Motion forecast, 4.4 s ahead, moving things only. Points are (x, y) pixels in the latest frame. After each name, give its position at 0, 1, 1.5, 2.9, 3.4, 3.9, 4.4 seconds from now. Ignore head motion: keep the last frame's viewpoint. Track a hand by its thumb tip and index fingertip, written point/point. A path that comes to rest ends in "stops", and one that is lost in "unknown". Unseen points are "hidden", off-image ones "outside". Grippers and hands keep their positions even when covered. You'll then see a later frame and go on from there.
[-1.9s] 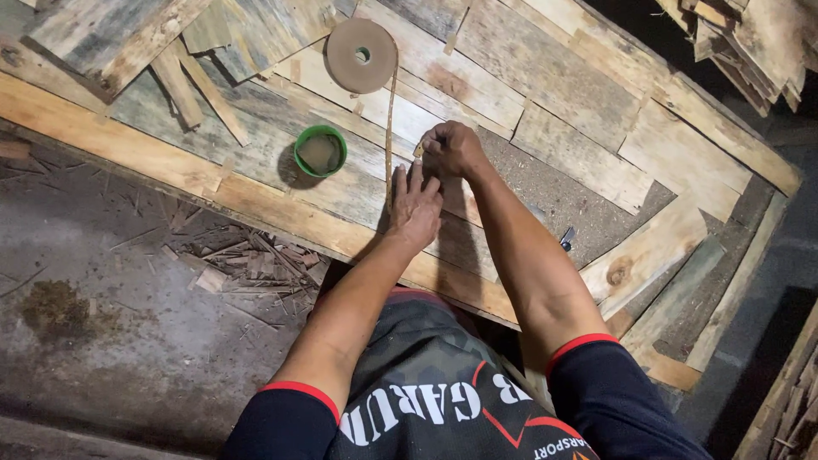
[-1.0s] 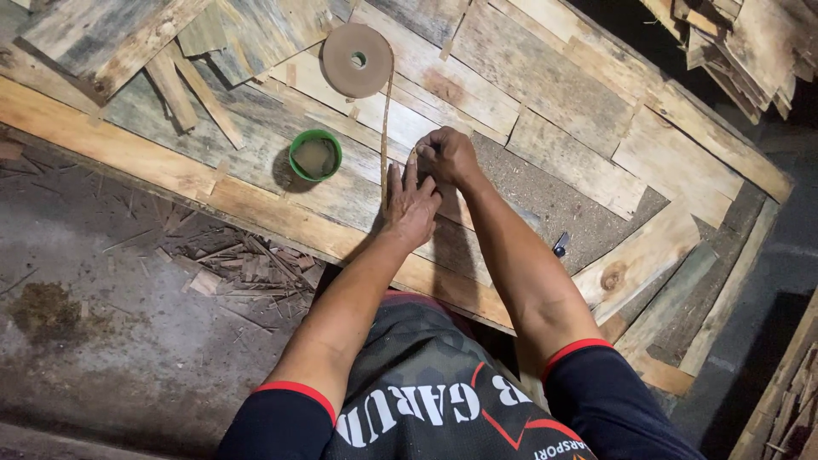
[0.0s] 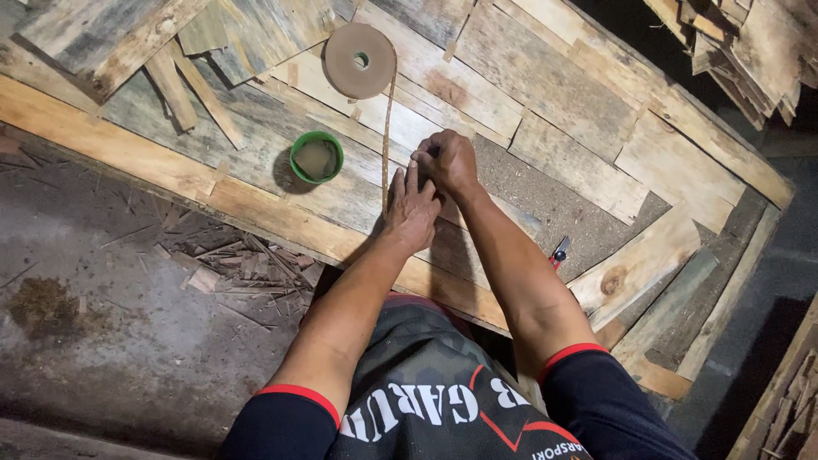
right hand: (416, 155)/(424, 152) (414, 151)/(438, 141) (419, 137)/(436, 141) (414, 152)/(437, 141) (414, 153)/(442, 140) (419, 134)/(442, 136) (424, 152)/(441, 134)

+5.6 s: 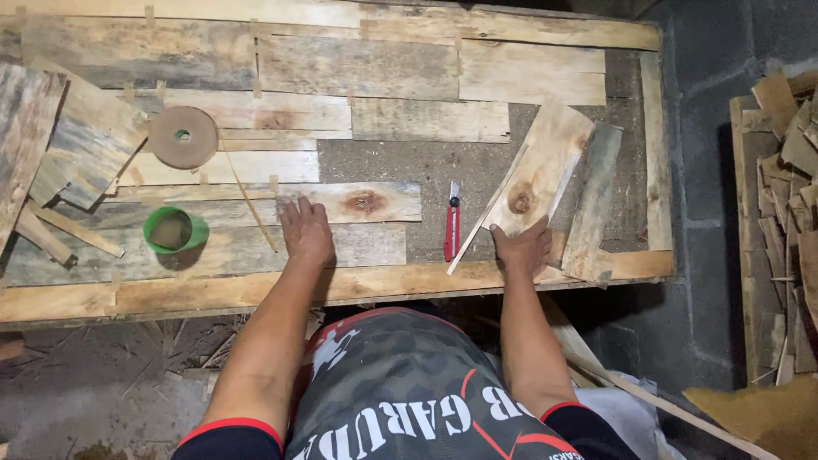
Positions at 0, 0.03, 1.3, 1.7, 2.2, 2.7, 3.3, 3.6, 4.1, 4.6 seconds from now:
pale veneer piece with a knot: (539, 172) (539, 172) (539, 172) (539, 172) (531, 167) (530, 169) (531, 169) (530, 164) (573, 183) (575, 195)
narrow grey-green veneer strip: (592, 201) (592, 201) (592, 201) (592, 201) (592, 201) (592, 201) (592, 201) (592, 201) (587, 172) (582, 145)
thin pale wood sliver: (478, 225) (478, 225) (462, 231) (471, 225) (543, 207) hidden hidden hidden hidden hidden
left hand: (320, 230)/(313, 207) (320, 229)/(313, 207) (311, 226)/(302, 200) (312, 225)/(302, 198) (314, 226)/(305, 197) (316, 228)/(305, 197) (312, 228)/(302, 199) (308, 228)/(300, 200) (300, 232)/(293, 202) (303, 233)/(298, 207)
right hand: (491, 229)/(550, 218) (493, 230)/(551, 218) (436, 244)/(467, 218) (457, 238)/(478, 223) (510, 230)/(530, 230) (499, 228)/(545, 225) (514, 220)/(537, 219) (518, 216)/(524, 214) (552, 237)/(589, 242) (564, 240)/(585, 230)

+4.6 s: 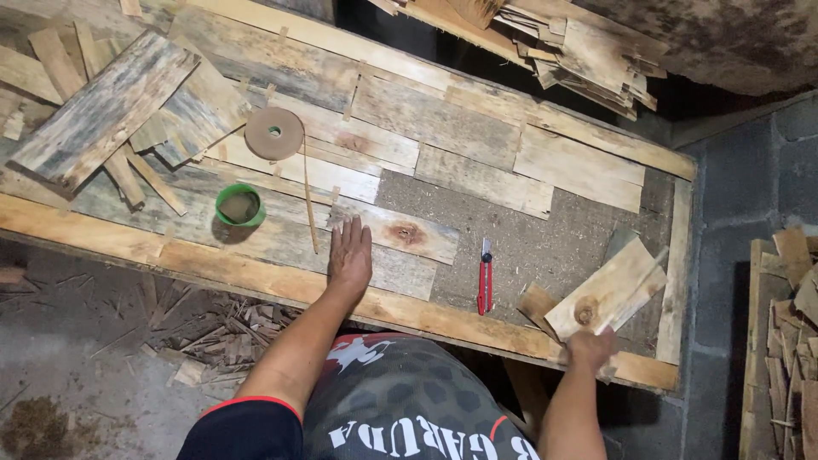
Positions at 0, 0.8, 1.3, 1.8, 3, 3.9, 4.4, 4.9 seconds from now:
wide grey-streaked veneer sheet: (105, 111) (105, 111) (105, 111) (105, 111) (324, 120) (421, 263) (451, 228) (453, 224)
pale veneer piece with a knot: (606, 291) (618, 309) stops
left hand: (360, 249)/(363, 226) (267, 268)/(227, 260) (169, 242)/(143, 234) (99, 213)/(91, 213) (226, 184)/(222, 177) (323, 243)/(329, 232) (350, 224)/(349, 218) (379, 219)/(372, 211)
right hand: (588, 331)/(610, 327) (505, 295)/(529, 277) (421, 273)/(427, 250) (418, 279)/(421, 260) (381, 228)/(387, 191) (495, 284)/(502, 263) (516, 273)/(519, 263) (521, 262)/(523, 254)

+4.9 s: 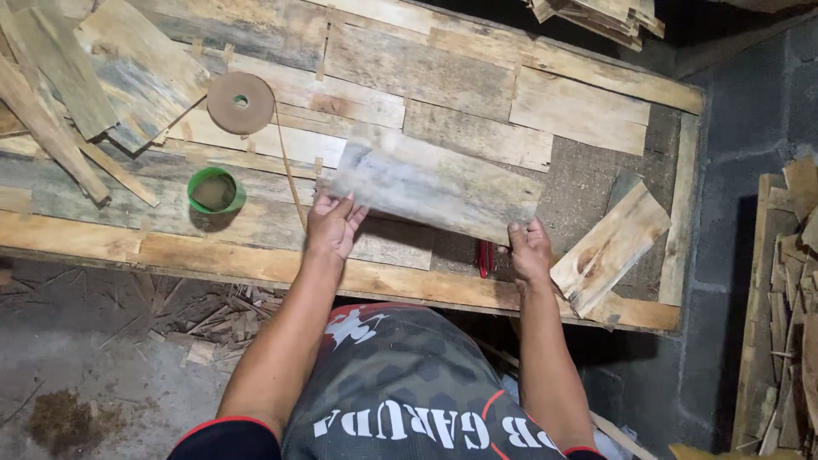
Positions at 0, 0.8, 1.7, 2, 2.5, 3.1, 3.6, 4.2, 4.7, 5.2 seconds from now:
red utility knife: (486, 257) (496, 247) (566, 245) (581, 236) (570, 206) (559, 173) (551, 171) (543, 172) stops
wide grey-streaked veneer sheet: (435, 188) (423, 165) (457, 233) (478, 223) (473, 186) (463, 171) (464, 166) stops
left hand: (352, 193)/(344, 183) (342, 183)/(332, 171) (378, 246)/(365, 238) (398, 243)/(392, 236) (386, 210)/(381, 202) (385, 223)/(383, 204) (398, 220)/(392, 202) (400, 225)/(394, 190) stops
right hand: (512, 222)/(513, 212) (492, 256)/(501, 250) (536, 250)/(546, 238) (553, 241)/(562, 230) (547, 214)/(558, 201) (539, 188)/(548, 176) (531, 188)/(538, 177) (526, 189)/(532, 184) stops

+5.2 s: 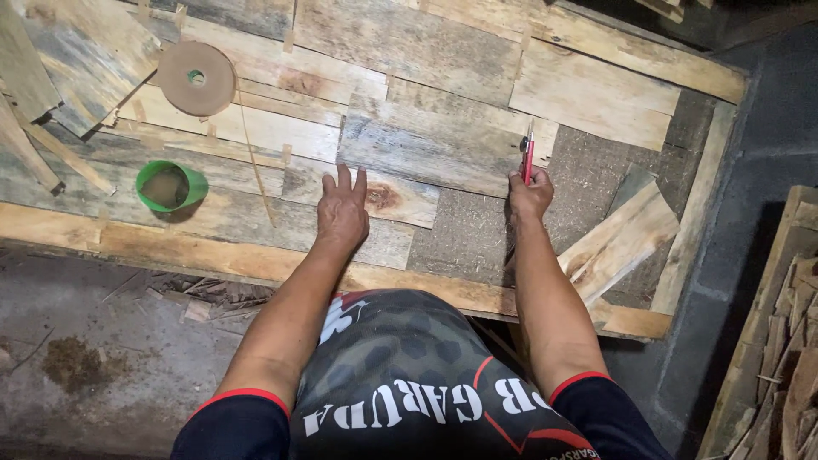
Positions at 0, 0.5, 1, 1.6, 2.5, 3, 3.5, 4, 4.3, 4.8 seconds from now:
red utility knife: (528, 157) (572, 156) (634, 132) (601, 172) (548, 170) (539, 168) (536, 168) (528, 168) stops
wide grey-streaked veneer sheet: (431, 147) (461, 132) (467, 140) (412, 81) (447, 132) (440, 145) (438, 151) stops
left hand: (357, 209)/(359, 167) (354, 209)/(347, 164) (447, 161)/(453, 116) (400, 128)/(392, 113) (364, 197)/(363, 190) (362, 203)/(353, 180) (362, 202)/(354, 171) (362, 202)/(355, 171) (362, 204)/(355, 169) (368, 208)/(370, 168)
right hand: (512, 172)/(521, 169) (543, 167)/(554, 160) (590, 150)/(606, 142) (569, 177)/(573, 165) (523, 179)/(531, 171) (516, 179)/(525, 171) (515, 180)/(521, 173) (512, 180)/(520, 177) stops

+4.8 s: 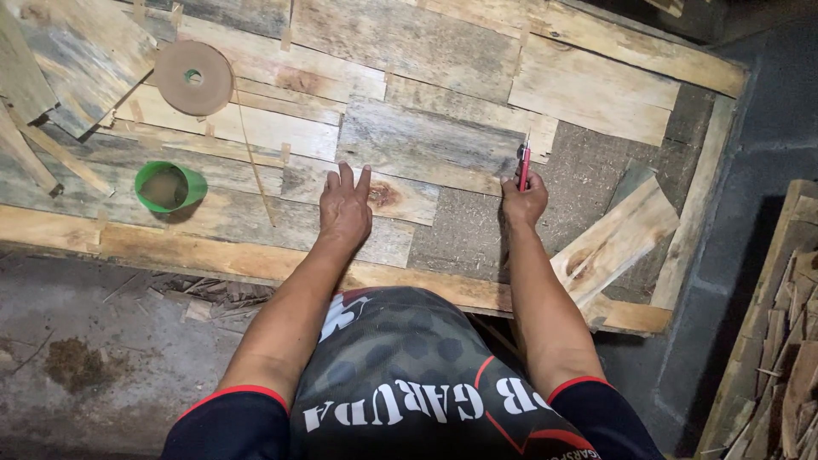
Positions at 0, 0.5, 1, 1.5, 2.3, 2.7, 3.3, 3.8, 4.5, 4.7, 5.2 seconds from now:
red utility knife: (524, 165) (547, 173) (447, 148) (427, 143) (423, 141) (379, 122) (366, 116) (366, 117) (362, 114) (364, 106) (430, 50)
wide grey-streaked veneer sheet: (428, 147) (429, 147) (429, 145) (429, 145) (429, 145) (429, 145) (429, 145) (429, 145) (429, 145) (426, 132) (429, 105)
left hand: (364, 206)/(366, 165) (360, 204)/(364, 166) (357, 199)/(364, 166) (361, 194)/(362, 168) (384, 174)/(387, 142) (379, 171)/(387, 143) (380, 170)/(385, 142) (379, 169)/(384, 142) (375, 167)/(370, 142) (363, 162)/(334, 137) (429, 132)/(430, 132)
right hand: (504, 177)/(516, 173) (523, 178)/(531, 176) (436, 168)/(450, 142) (422, 167)/(433, 137) (418, 165)/(432, 132) (395, 137)/(395, 123) (395, 128)/(384, 117) (394, 130)/(382, 115) (396, 123)/(382, 113) (399, 120)/(384, 107) (451, 72)/(445, 64)

